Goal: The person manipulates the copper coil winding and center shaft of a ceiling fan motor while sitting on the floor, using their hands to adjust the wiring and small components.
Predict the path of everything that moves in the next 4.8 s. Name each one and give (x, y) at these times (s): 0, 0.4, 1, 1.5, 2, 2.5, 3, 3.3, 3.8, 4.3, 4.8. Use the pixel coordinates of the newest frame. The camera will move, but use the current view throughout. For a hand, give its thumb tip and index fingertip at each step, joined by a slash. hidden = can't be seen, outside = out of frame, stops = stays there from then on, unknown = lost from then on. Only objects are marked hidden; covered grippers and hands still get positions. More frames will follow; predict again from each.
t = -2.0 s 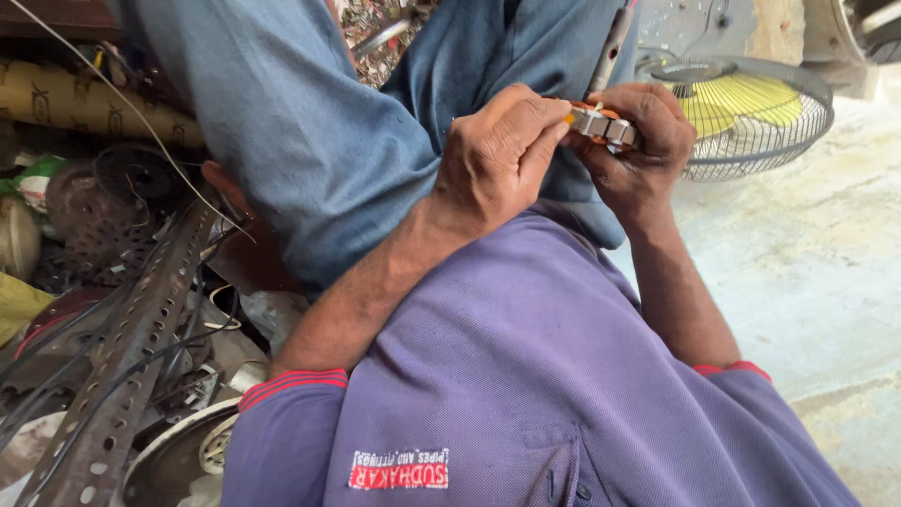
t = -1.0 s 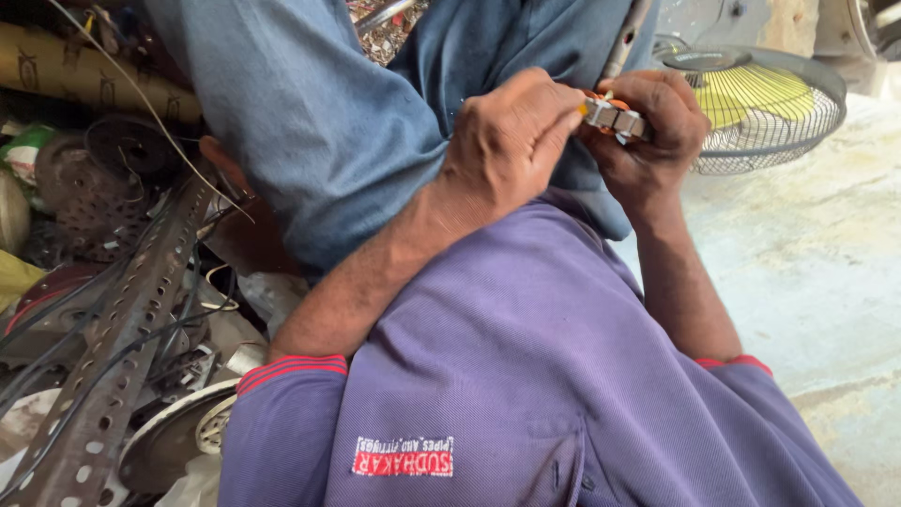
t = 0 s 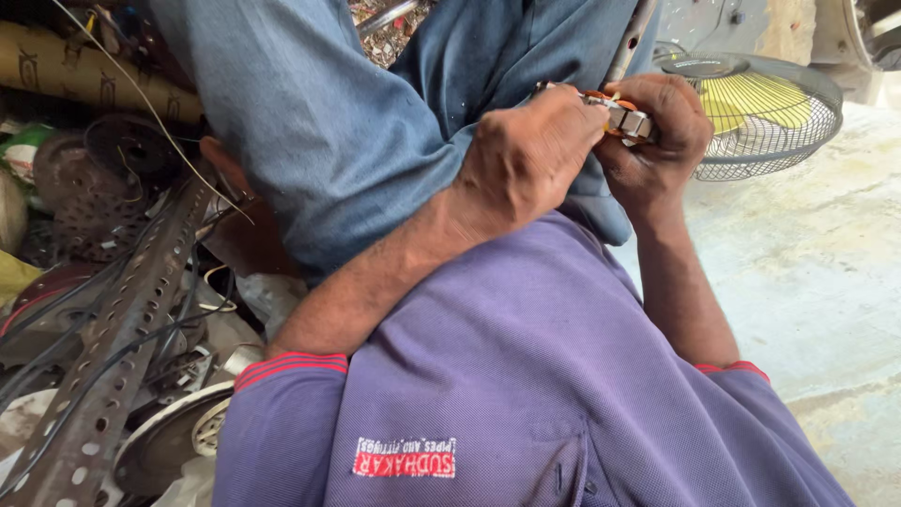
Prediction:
yellow-handled metal blade: hidden hidden (470, 105) (464, 104) (469, 102) (463, 98) (467, 104) (468, 101) (472, 101) (570, 96) (468, 109)
left hand: (595, 134)/(602, 113) (602, 139)/(609, 111) (601, 124)/(618, 108) (596, 133)/(612, 105) (606, 129)/(618, 102) (594, 134)/(606, 106) (610, 135)/(622, 102) (592, 120)/(606, 107) (596, 122)/(612, 96) (572, 105)/(586, 66) (611, 131)/(612, 106)
right hand: (580, 121)/(613, 101) (583, 142)/(621, 97) (579, 141)/(617, 102) (582, 143)/(622, 99) (583, 142)/(622, 97) (582, 140)/(621, 100) (582, 144)/(620, 100) (581, 136)/(615, 99) (586, 126)/(616, 95) (578, 142)/(616, 100) (582, 136)/(618, 96)

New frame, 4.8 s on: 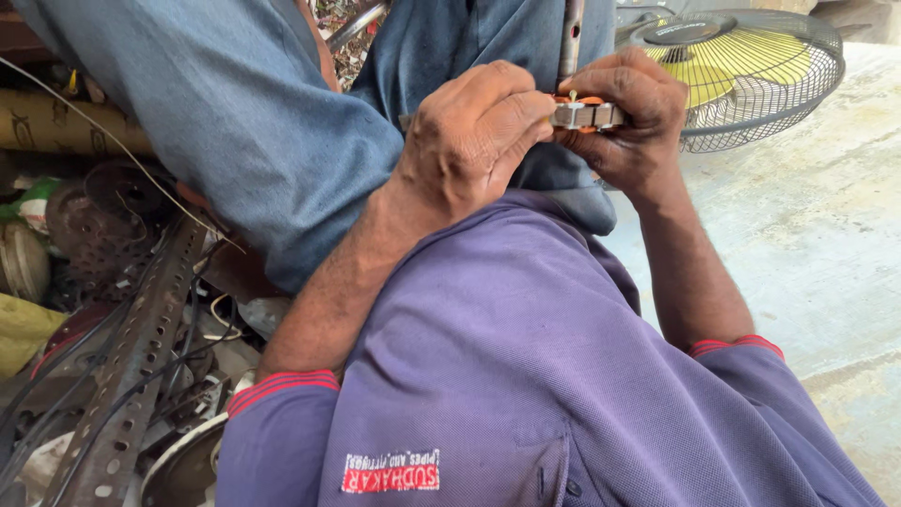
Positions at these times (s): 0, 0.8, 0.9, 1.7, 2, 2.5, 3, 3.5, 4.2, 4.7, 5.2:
left hand: (556, 124)/(549, 100) (547, 124)/(565, 110) (544, 126)/(548, 119) (545, 128)/(549, 122) (551, 135)/(552, 120) (547, 128)/(559, 118) (545, 132)/(556, 117) (548, 139)/(550, 115) (535, 132)/(545, 109) (540, 125)/(550, 102) (543, 109)/(560, 92)
right hand: (539, 129)/(570, 83) (532, 132)/(560, 90) (535, 132)/(560, 89) (534, 131)/(558, 87) (532, 137)/(556, 93) (535, 134)/(555, 93) (535, 138)/(555, 97) (534, 141)/(556, 94) (533, 144)/(553, 95) (541, 139)/(560, 93) (540, 132)/(557, 85)

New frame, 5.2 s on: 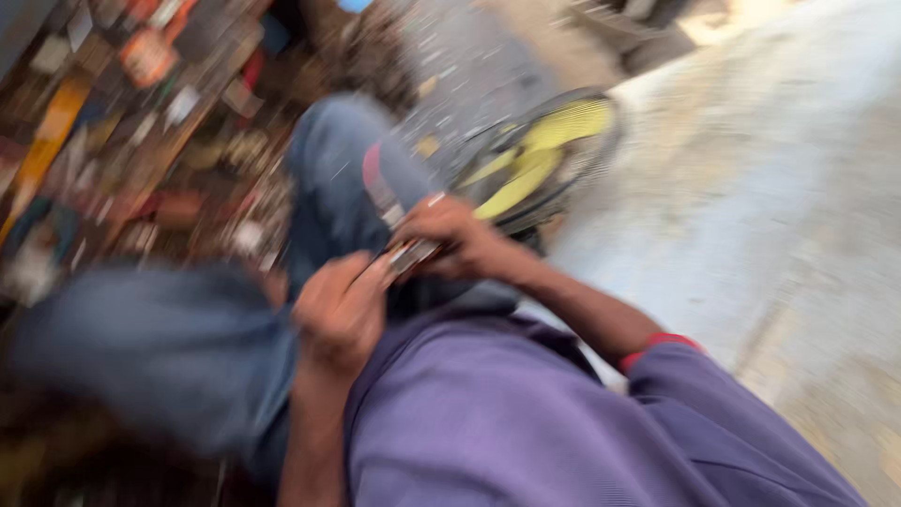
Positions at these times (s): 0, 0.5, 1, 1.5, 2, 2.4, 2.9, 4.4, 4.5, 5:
yellow-handled metal blade: hidden (288, 315) (291, 315) (293, 312) (295, 310) (268, 322) hidden hidden hidden hidden
left hand: (383, 271)/(382, 259) (391, 277)/(375, 265) (397, 279)/(385, 267) (386, 276)/(376, 267) (381, 275)/(379, 262) (370, 274)/(360, 264) (389, 273)/(383, 265) (387, 267)/(378, 266) (386, 267)/(378, 266) (389, 264)/(388, 258)

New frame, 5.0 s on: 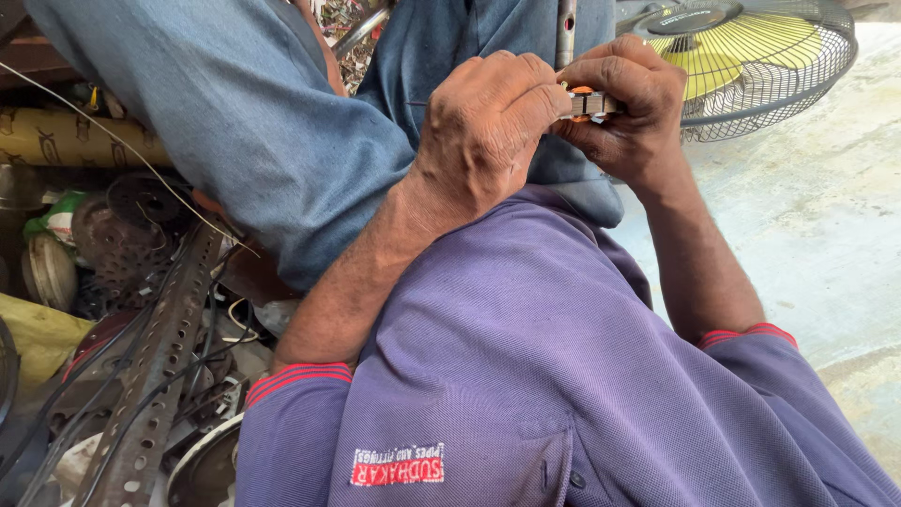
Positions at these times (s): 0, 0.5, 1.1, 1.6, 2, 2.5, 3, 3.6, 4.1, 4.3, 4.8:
copper-wound fan stator with shaft: (583, 104) (581, 103) (578, 103) (578, 100) (569, 110) (577, 109) (567, 111) (557, 116) (563, 111) (565, 112) (534, 109)
left hand: (555, 106)/(567, 97) (558, 110)/(561, 105) (551, 113)/(556, 109) (553, 118)/(554, 112) (537, 104)/(535, 95) (554, 113)/(552, 103) (543, 101)/(544, 91) (535, 102)/(536, 92) (529, 113)/(534, 99) (533, 112)/(538, 92) (532, 184)/(530, 175)
right hand: (534, 127)/(563, 80) (534, 126)/(562, 80) (531, 128)/(558, 81) (533, 121)/(562, 80) (526, 128)/(556, 79) (533, 119)/(554, 78) (532, 126)/(559, 82) (524, 130)/(554, 86) (521, 133)/(552, 84) (527, 122)/(547, 82) (531, 112)/(541, 81)

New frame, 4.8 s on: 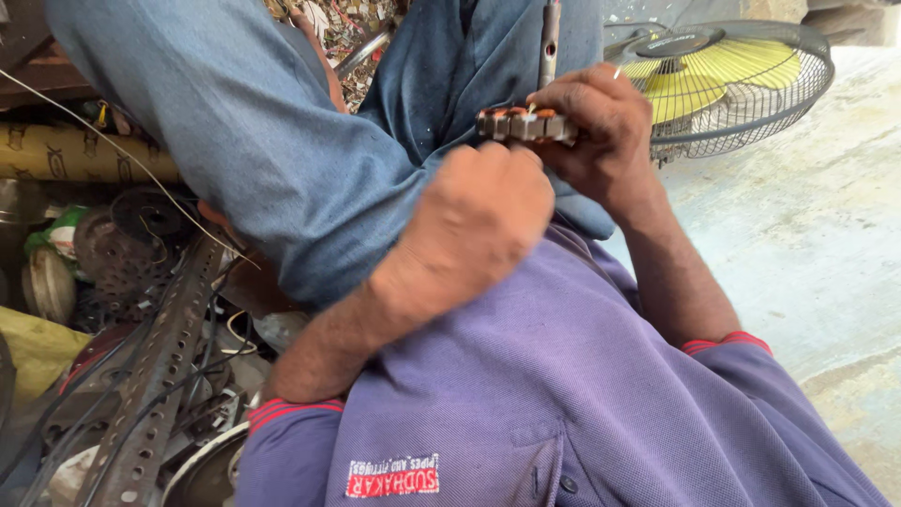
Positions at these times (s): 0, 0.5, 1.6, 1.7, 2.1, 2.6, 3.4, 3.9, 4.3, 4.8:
copper-wound fan stator with shaft: (528, 125) (530, 126) (560, 141) (555, 141) (543, 134) (567, 118) (568, 119) (550, 122) (557, 128) (483, 195)
yellow-handled metal blade: hidden hidden hidden hidden hidden hidden hidden (470, 134) (423, 93) hidden
left hand: (526, 197)/(524, 189) (476, 154)/(506, 98) (546, 144)/(553, 134) (537, 143)/(543, 132) (514, 137)/(519, 125) (523, 130)/(530, 100) (544, 146)/(567, 115) (483, 157)/(481, 120) (424, 116)/(420, 71) (445, 110)/(461, 127)
right hand: (525, 128)/(534, 99) (525, 136)/(542, 94) (525, 153)/(532, 108) (524, 154)/(534, 105) (522, 144)/(530, 103) (521, 140)/(556, 91) (533, 147)/(556, 112) (538, 148)/(560, 111) (538, 157)/(559, 115) (504, 226)/(487, 189)

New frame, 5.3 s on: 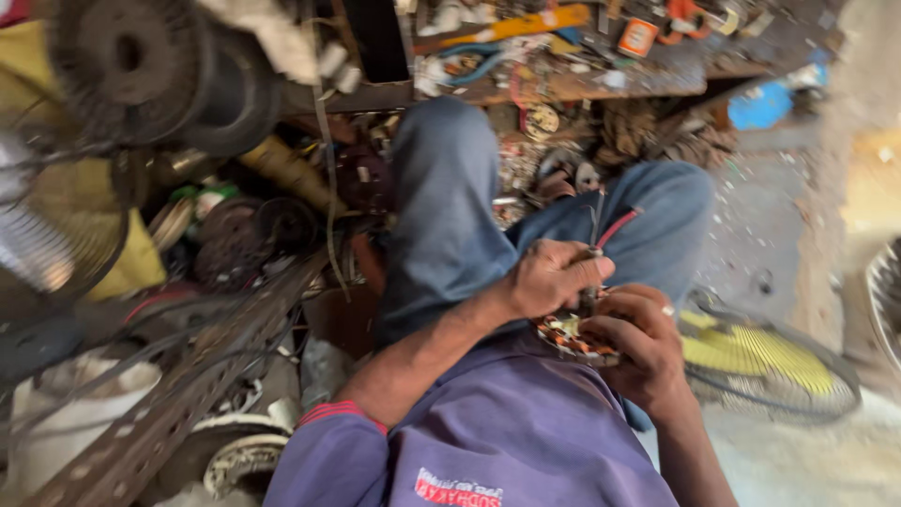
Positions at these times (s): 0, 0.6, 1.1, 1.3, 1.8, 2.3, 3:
copper-wound fan stator with shaft: (580, 338) (264, 131) (264, 127) (358, 170) (373, 163) (331, 183) (274, 86)
yellow-handled metal blade: hidden (166, 137) (184, 134) (311, 162) (355, 161) (309, 191) (220, 94)
large black plastic spool: (162, 70) (162, 70) (162, 70) (162, 70) (213, 146) (227, 238) (227, 238)
left hand: (605, 265)/(597, 284) (179, 120)/(206, 127) (197, 107)/(217, 135) (324, 144)/(327, 164) (364, 152)/(347, 145) (313, 175)/(314, 180) (234, 77)/(238, 86)
right hand: (580, 345)/(593, 317) (629, 287)/(644, 270) (536, 227)/(548, 190) (337, 150)/(350, 98) (245, 112)/(271, 111) (315, 75)/(337, 66) (633, 202)/(636, 194)

